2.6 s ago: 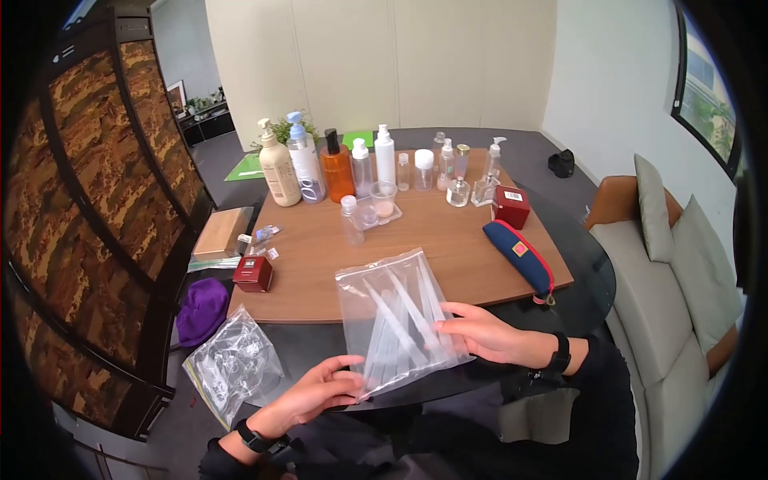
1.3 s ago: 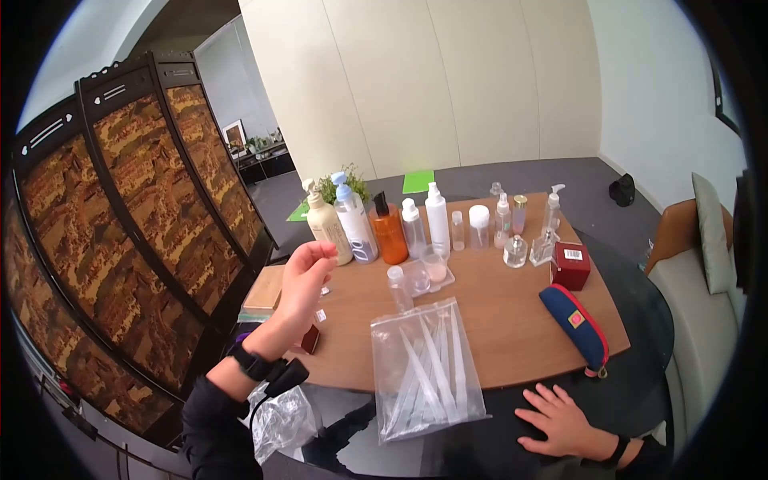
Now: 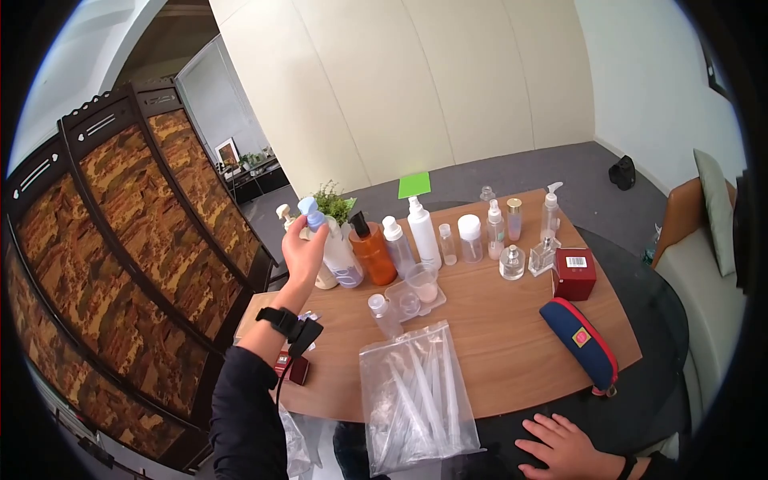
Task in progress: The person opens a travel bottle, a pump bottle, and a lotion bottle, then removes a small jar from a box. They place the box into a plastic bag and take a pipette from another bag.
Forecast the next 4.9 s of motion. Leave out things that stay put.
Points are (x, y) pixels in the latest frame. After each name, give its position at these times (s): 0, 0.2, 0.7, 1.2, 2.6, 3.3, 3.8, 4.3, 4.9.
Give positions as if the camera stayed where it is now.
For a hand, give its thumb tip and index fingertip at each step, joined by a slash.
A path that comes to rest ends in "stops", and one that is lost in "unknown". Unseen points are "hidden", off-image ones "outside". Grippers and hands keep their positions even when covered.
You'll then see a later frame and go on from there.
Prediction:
clear zip bag of pipettes: (416, 398) (416, 398) (416, 398) (416, 398) (398, 444) (395, 445) (397, 462) stops
clear pump bottle with white and blue label: (338, 254) (327, 274) (337, 402) (431, 466) (492, 337) (493, 341) (486, 357) (490, 418) (475, 387)
light blue pump head with tube: (312, 214) (282, 229) (292, 364) (407, 465) (493, 277) (497, 282) (489, 303) (458, 355) (432, 369)
left hand: (323, 226)/(306, 218) (298, 247)/(284, 236) (308, 394)/(298, 363) outside/(356, 473) outside outside (414, 439)/(420, 412) (457, 394)/(472, 342) (458, 407)/(434, 352)
right hand: (526, 467)/(524, 443) (522, 470)/(521, 446) (525, 465)/(525, 450) outside/(412, 442) (470, 369)/(484, 319) (472, 376)/(486, 325) (470, 399)/(477, 341) (503, 455)/(454, 430) (454, 434)/(468, 361)

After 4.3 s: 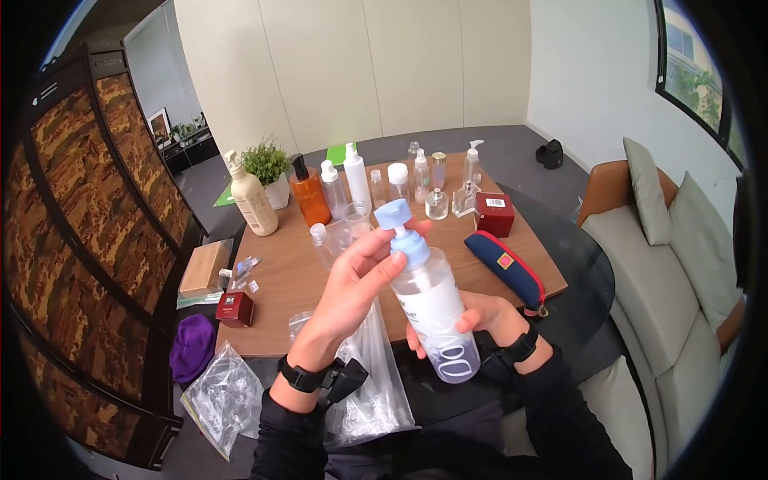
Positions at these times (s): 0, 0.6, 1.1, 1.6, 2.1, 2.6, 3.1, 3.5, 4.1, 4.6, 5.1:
clear pump bottle with white and blue label: (436, 314) (409, 287) (421, 290) (420, 319) (414, 327) (406, 313) (411, 318) (417, 316) (418, 318) stops
light blue pump head with tube: (402, 234) (383, 242) (391, 220) (386, 237) (356, 243) (254, 238) (347, 250) (374, 258) (381, 252) (389, 252) (382, 254)
left hand: (407, 257)/(412, 222) (409, 272)/(382, 230) (404, 269)/(379, 221) (388, 275)/(373, 217) (370, 264)/(350, 211) (251, 244)/(234, 200) (380, 286)/(345, 219) (404, 295)/(372, 219) (396, 291)/(356, 212) (401, 300)/(370, 220) (407, 297)/(377, 233)
right hand: (457, 334)/(406, 324) (406, 329)/(408, 262) (407, 322)/(413, 260) (424, 346)/(395, 308) (426, 357)/(393, 324) (415, 360)/(390, 292) (416, 359)/(394, 294) stops

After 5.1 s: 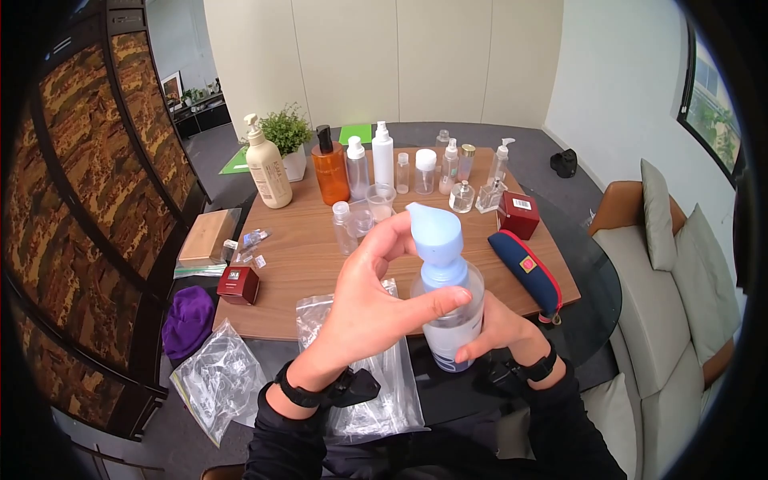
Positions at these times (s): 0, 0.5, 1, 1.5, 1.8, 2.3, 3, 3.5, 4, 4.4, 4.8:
clear zip bag of pipettes: (374, 374) (374, 374) (374, 374) (374, 374) (374, 374) (374, 374) (374, 374) (374, 374) (358, 361) (355, 365) (348, 385)
clear pump bottle with white and blue label: (452, 322) (448, 301) (481, 334) (466, 339) (472, 336) (454, 345) (477, 336) (497, 280) (481, 260) (460, 266) (453, 242)
light blue pump head with tube: (439, 246) (416, 239) (465, 242) (431, 245) (430, 242) (434, 267) (432, 253) (507, 164) (506, 187) (468, 204) (468, 174)
left hand: (465, 297)/(433, 222) (459, 270)/(413, 223) (470, 281)/(454, 213) (469, 285)/(463, 217) (470, 277)/(467, 233) (476, 303)/(464, 288) (471, 286)/(453, 229) (432, 349)/(427, 268) (358, 444)/(362, 419) (342, 449)/(342, 439) (315, 459)/(321, 452)
right hand: (453, 362)/(428, 289) (436, 343)/(436, 265) (511, 353)/(436, 338) (489, 363)/(431, 343) (502, 353)/(429, 341) (464, 378)/(426, 336) (504, 352)/(433, 321) (524, 271)/(479, 237) (467, 266)/(488, 219) (444, 281)/(463, 224) (441, 251)/(459, 203)

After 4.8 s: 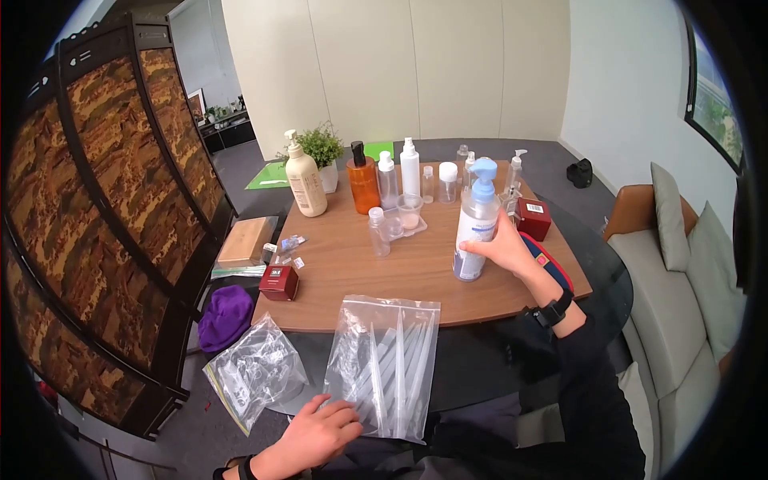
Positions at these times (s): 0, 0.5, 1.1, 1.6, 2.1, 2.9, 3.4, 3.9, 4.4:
clear zip bag of pipettes: (383, 366) (382, 372) (387, 382) (400, 345) (410, 350) (405, 322) (399, 338) (398, 341) (403, 348)
left hand: (348, 437)/(356, 428) (342, 441)/(352, 432) (359, 459)/(377, 447) (386, 451)/(405, 441) (344, 366)/(309, 317) (385, 391)/(386, 370) (391, 395)/(392, 373) (393, 396)/(398, 380) (388, 391)/(391, 374)
right hand: (464, 246)/(478, 206) (470, 260)/(498, 212) (432, 341)/(431, 344) (440, 302)/(437, 308) (448, 299)/(442, 303) (454, 293)/(435, 281) (435, 333)/(422, 305) (430, 370)/(412, 331) (432, 364)/(415, 337)

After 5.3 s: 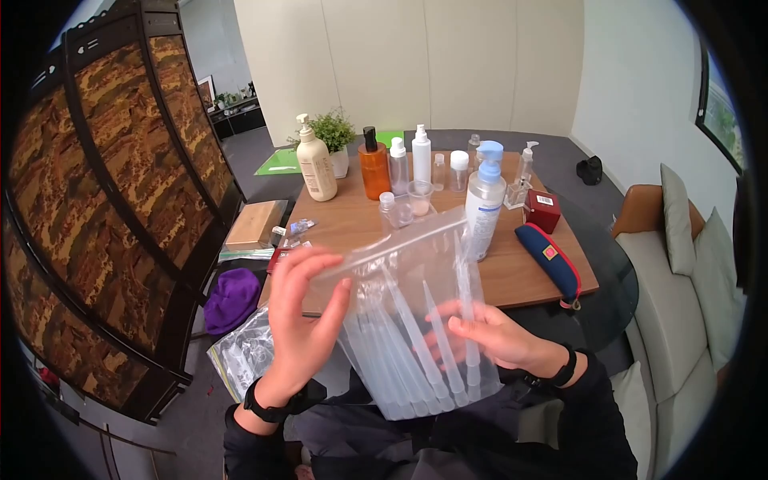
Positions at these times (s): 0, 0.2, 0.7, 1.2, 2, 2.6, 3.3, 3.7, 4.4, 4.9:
clear zip bag of pipettes: (410, 322) (423, 287) (396, 312) (400, 346) (418, 384) (421, 363) (427, 394) (430, 400) (422, 384) (490, 308)
left hand: (343, 288)/(332, 261) (356, 290)/(343, 258) (335, 282)/(369, 311) (358, 332)/(383, 347) (415, 383)/(414, 394) (375, 368)/(371, 389) (380, 404)/(356, 416) (387, 418)/(362, 428) (389, 397)/(392, 411) (419, 379)/(424, 369)
right hand: (450, 320)/(427, 315) (458, 306)/(440, 288) (456, 349)/(432, 323) (453, 366)/(427, 339) (403, 410)/(414, 398) (448, 323)/(456, 348) (461, 384)/(486, 382) (464, 395)/(486, 389) (463, 451)/(422, 371) (483, 360)/(481, 334)

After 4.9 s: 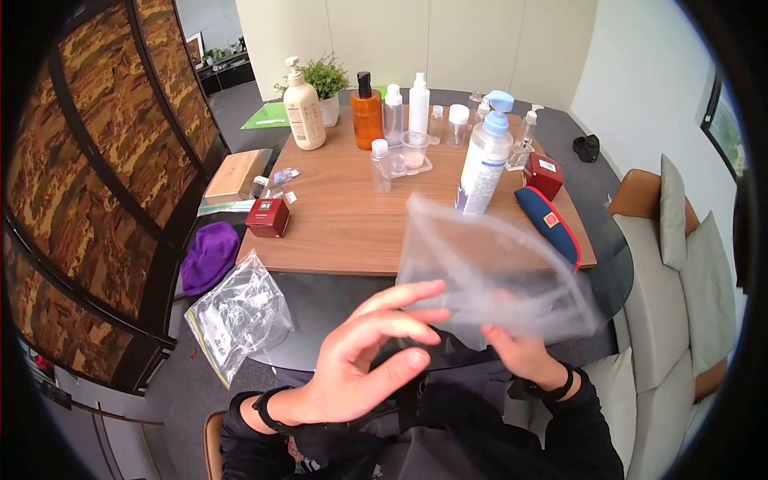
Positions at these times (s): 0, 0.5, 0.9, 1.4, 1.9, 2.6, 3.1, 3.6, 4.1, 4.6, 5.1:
clear zip bag of pipettes: (492, 274) (459, 291) (459, 282) (465, 269) (457, 275) (454, 275) (454, 274) (462, 263) (466, 252) (447, 228) (448, 229)
left hand: (419, 356)/(424, 343) (420, 359)/(424, 331) (427, 378)/(422, 376) (422, 376)/(426, 357) (421, 377)/(427, 352) (423, 378)/(433, 346) (418, 367)/(425, 335) (419, 394)/(425, 362) (422, 376)/(419, 369) (411, 342)/(418, 332) (416, 352)/(414, 338)
right hand: (482, 331)/(481, 302) (494, 316)/(475, 294) (495, 304)/(479, 282) (487, 345)/(474, 282) (480, 340)/(468, 282) (481, 325)/(469, 271) (478, 321)/(469, 268) (487, 311)/(479, 256) (478, 310)/(472, 256) (459, 332)/(450, 264) (464, 317)/(455, 259)

